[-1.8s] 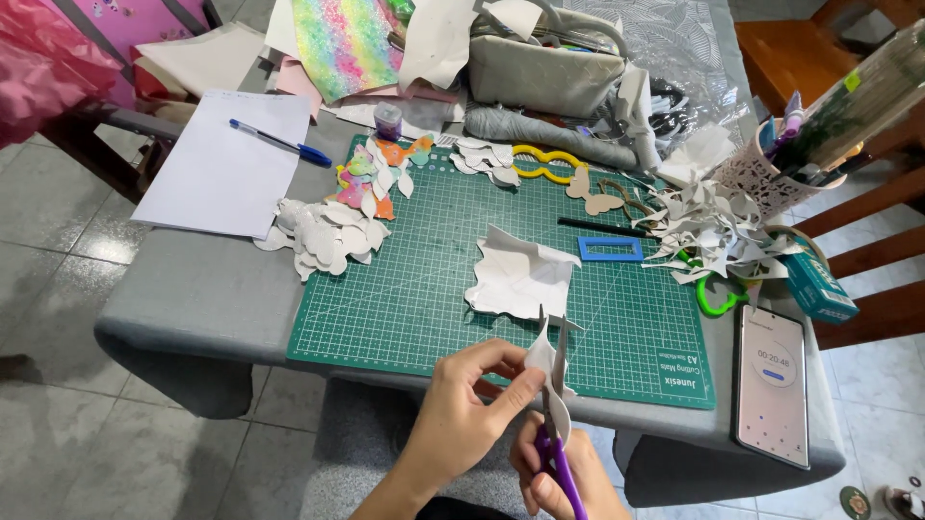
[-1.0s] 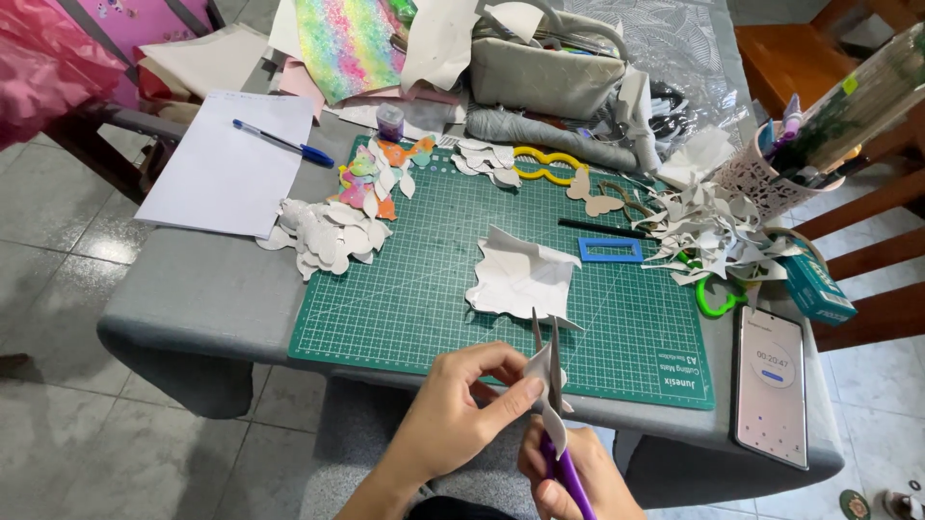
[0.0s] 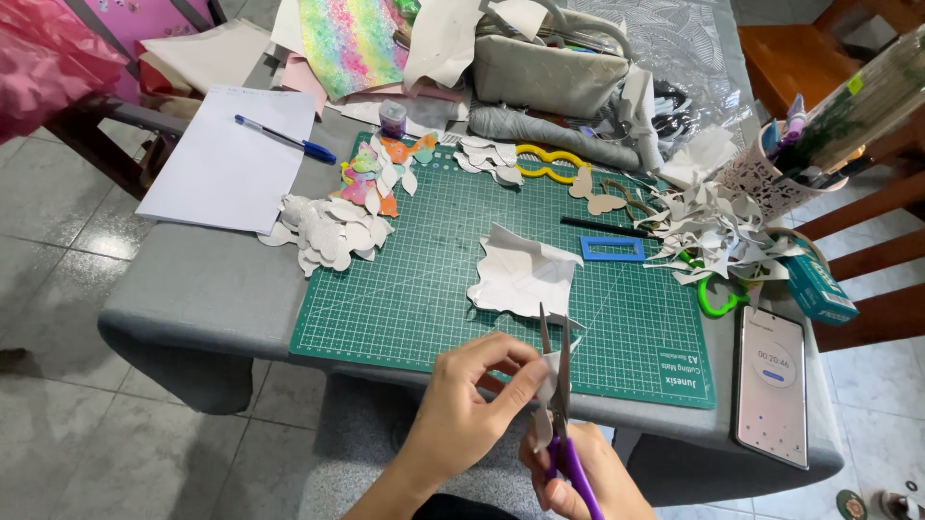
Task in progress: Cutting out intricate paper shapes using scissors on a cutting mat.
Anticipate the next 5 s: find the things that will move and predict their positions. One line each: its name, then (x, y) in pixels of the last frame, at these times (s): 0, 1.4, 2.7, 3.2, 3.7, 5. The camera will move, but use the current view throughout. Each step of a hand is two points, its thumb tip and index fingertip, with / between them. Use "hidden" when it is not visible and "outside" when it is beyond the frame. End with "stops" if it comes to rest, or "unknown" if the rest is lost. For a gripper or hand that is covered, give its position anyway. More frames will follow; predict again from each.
purple-handled scissors: (559, 419) (562, 423) (563, 380) (512, 327) (534, 369) (713, 261)
large white sheet with traced outlines: (523, 276) (523, 276) (523, 276) (523, 276) (523, 276) (520, 305)
small white leaf-shaped cutout: (551, 376) (535, 405) (498, 355) (346, 346) (321, 241) hidden
left hand: (545, 366)/(543, 381) (540, 384)/(541, 391) (495, 343)/(497, 356) (336, 333)/(332, 330) (344, 244)/(332, 229) (516, 340)/(521, 344)
right hand: (553, 487)/(549, 471) (555, 494)/(562, 477) (522, 410)/(547, 426) (503, 350)/(528, 356) (536, 390)/(551, 376) (652, 299)/(660, 274)

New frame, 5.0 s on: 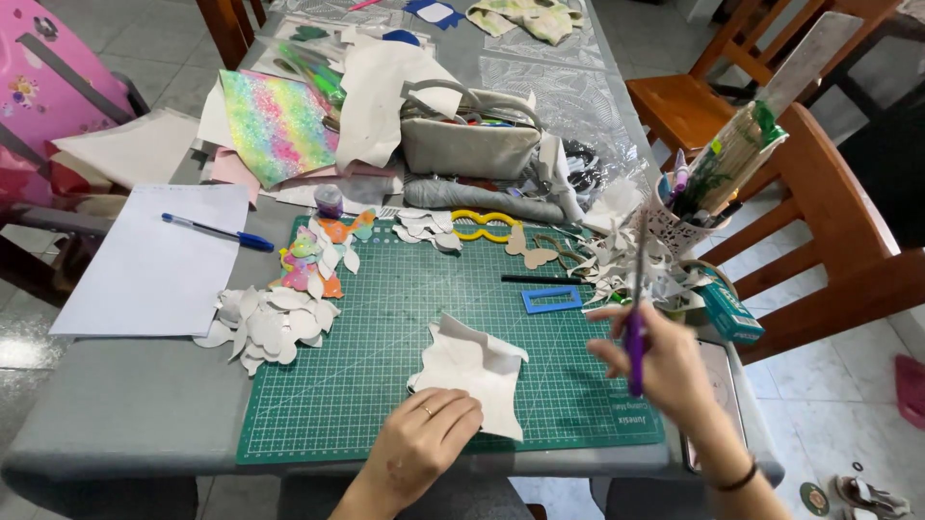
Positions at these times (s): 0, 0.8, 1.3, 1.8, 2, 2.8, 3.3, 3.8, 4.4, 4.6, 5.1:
purple-handled scissors: (637, 306) (565, 377) (560, 423) (533, 482) (518, 504) (517, 493) (514, 495) (518, 494) (521, 499) stops
large white sheet with traced outlines: (473, 374) (459, 399) (427, 421) (410, 424) (407, 424) (416, 421) (409, 421) (416, 417) (423, 413) (424, 412) (430, 408)
left hand: (474, 409)/(478, 412) (378, 470)/(397, 469) (480, 447)/(468, 417) (474, 441)/(449, 404) (475, 439)/(452, 405) (477, 445)/(442, 398) (490, 448)/(475, 432) (493, 453)/(479, 435) (498, 457)/(475, 411) stops
right hand: (592, 347)/(596, 323) (516, 409)/(545, 407) (503, 453)/(539, 452) outside outside outside outside outside outside outside outside

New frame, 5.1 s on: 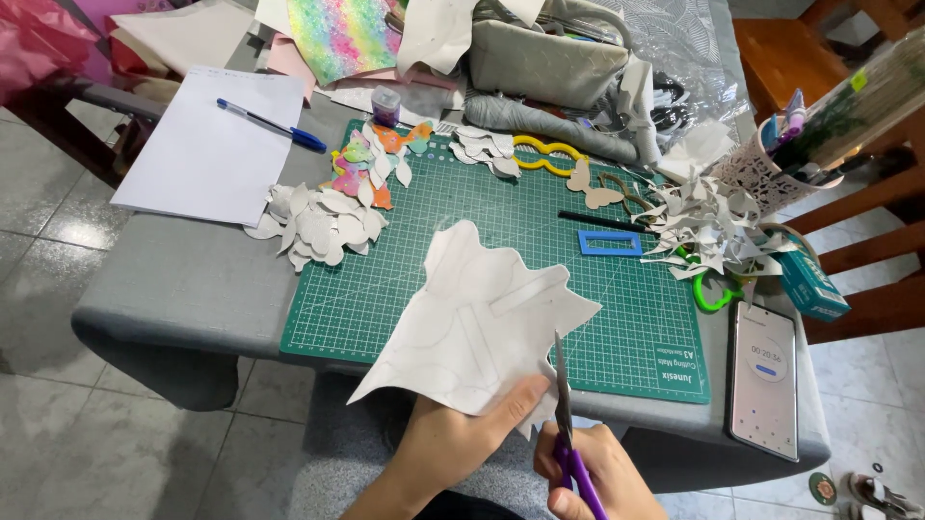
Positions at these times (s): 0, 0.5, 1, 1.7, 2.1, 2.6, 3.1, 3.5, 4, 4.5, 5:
purple-handled scissors: (565, 430) (563, 428) (564, 425) (567, 427) (572, 428) (574, 418) (571, 421) (571, 420) (582, 412) (582, 415) (578, 405)
large white sheet with traced outlines: (480, 326) (488, 324) (502, 329) (503, 327) (504, 329) (527, 343) (525, 367) (524, 369) (521, 374) (533, 383) (550, 402)
left hand: (540, 388)/(526, 339) (541, 391)/(527, 330) (544, 397)/(533, 333) (538, 402)/(524, 338) (536, 406)/(518, 330) (533, 367)/(519, 380) (550, 391)/(541, 426) (546, 391)/(540, 372) (465, 362)/(461, 309) (558, 344)/(536, 338) (568, 354)/(521, 387)
right hand: (551, 496)/(561, 482) (554, 497)/(560, 481) (561, 498)/(552, 474) (562, 498)/(577, 480) (565, 499)/(590, 480) (568, 491)/(582, 474) (546, 495)/(525, 467) (541, 479)/(533, 477) (564, 485)/(538, 403) (554, 465)/(540, 429) (563, 477)/(529, 473)

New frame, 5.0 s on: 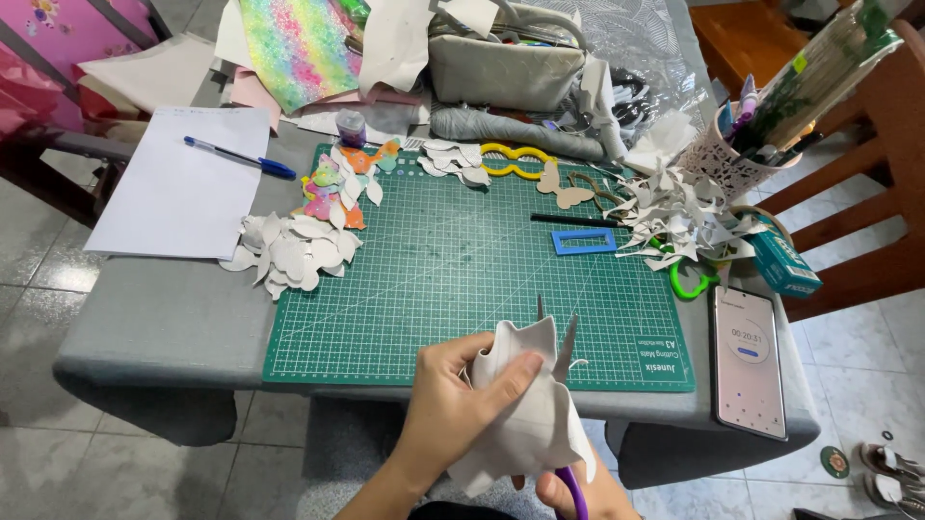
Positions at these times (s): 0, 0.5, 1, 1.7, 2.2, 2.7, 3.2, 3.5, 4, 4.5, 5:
purple-handled scissors: (559, 407) (558, 407) (556, 407) (559, 410) (563, 408) (563, 409) (570, 408) (573, 408) (578, 404) (606, 366) (573, 282)
large white sheet with traced outlines: (523, 409) (526, 412) (522, 410) (518, 414) (518, 421) (517, 423) (521, 427) (521, 426) (510, 416) (474, 412) (443, 441)
left hand: (537, 359)/(493, 396) (534, 360)/(517, 387) (528, 352)/(509, 385) (530, 360)/(512, 386) (537, 368)/(495, 402) (536, 366)/(491, 400) (548, 372)/(521, 399) (550, 373)/(527, 400) (545, 363)/(516, 384) (514, 361)/(473, 373) (460, 412)/(450, 393)
right hand: (547, 481)/(519, 480) (542, 482)/(509, 451) (540, 487)/(522, 396) (536, 479)/(544, 498) (540, 479)/(558, 482) (552, 478)/(555, 479) (567, 477)/(558, 462) (567, 473)/(561, 467) (560, 454)/(569, 458) (576, 400)/(611, 414) (568, 300)/(591, 309)

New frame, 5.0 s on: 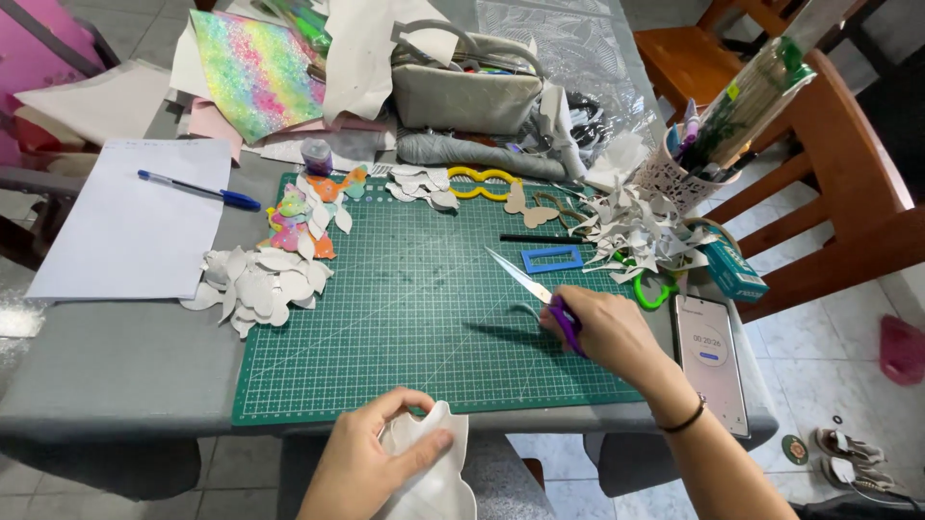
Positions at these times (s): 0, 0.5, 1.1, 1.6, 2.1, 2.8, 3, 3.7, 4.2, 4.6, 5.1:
purple-handled scissors: (548, 299) (618, 241) (561, 343) (579, 378) (505, 449) (508, 450) (514, 448) (520, 452) (524, 455) (532, 455) (545, 455)
large white sheet with traced outlines: (431, 469) (451, 458) (463, 348) (447, 355) (437, 360) (445, 352) (445, 353) (451, 355) (450, 363) (450, 372) (458, 376)
left hand: (446, 438)/(435, 419) (486, 440)/(460, 359) (512, 440)/(494, 457) (480, 400)/(485, 387) (475, 398)/(474, 386) (488, 410)/(484, 411) (484, 411)/(478, 390) (483, 422)/(477, 406) (482, 428)/(477, 423) (485, 435)/(480, 429) (487, 438)/(486, 417)
right hand: (544, 317)/(567, 324) (576, 279)/(594, 282) (504, 381)/(545, 378) (541, 392)/(551, 411) (479, 489)/(489, 490) (500, 501)/(491, 490) (494, 472)/(500, 488) (491, 502)/(517, 500) (508, 504)/(535, 507) (536, 495)/(562, 502) (560, 484)/(581, 493)

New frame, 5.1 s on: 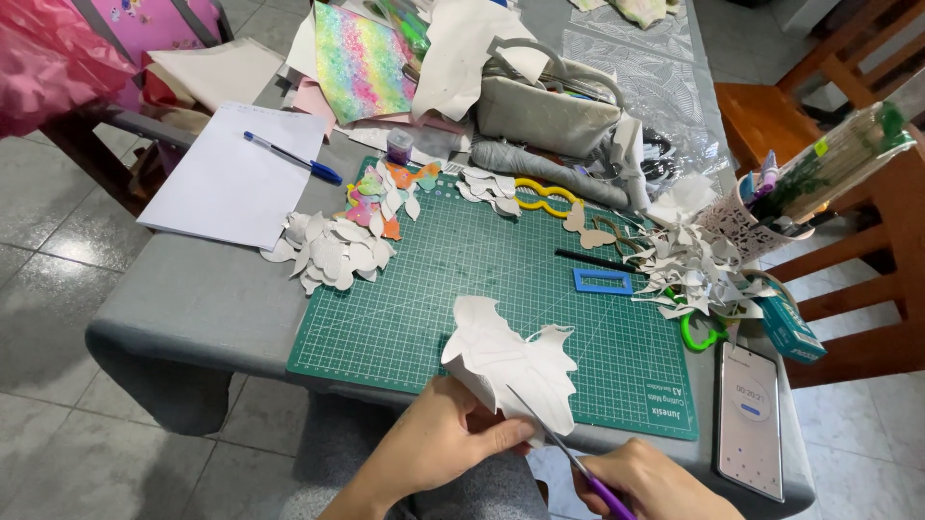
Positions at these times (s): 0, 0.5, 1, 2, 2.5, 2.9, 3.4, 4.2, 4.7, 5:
purple-handled scissors: (577, 464) (581, 462) (551, 457) (554, 457) (568, 459) (578, 465) (578, 462) (550, 453) hidden hidden
large white sheet with traced outlines: (510, 367) (513, 361) (519, 360) (516, 359) (518, 365) (522, 373) (531, 371) (520, 376) stops
left hand: (530, 429)/(529, 412) (528, 410)/(519, 415) (533, 421)/(513, 377) (528, 425)/(496, 446) (523, 430)/(476, 455) (521, 434)/(492, 445) (527, 415)/(510, 438) (534, 423)/(510, 482) (535, 424)/(518, 486) (540, 426)/(526, 485)
right hand: (587, 495)/(608, 508) (578, 502)/(613, 506) (541, 488)/(528, 505) (549, 515)/(550, 508) outside/(585, 512) outside/(617, 510) (566, 517)/(604, 509) (548, 509)/(515, 443) unknown

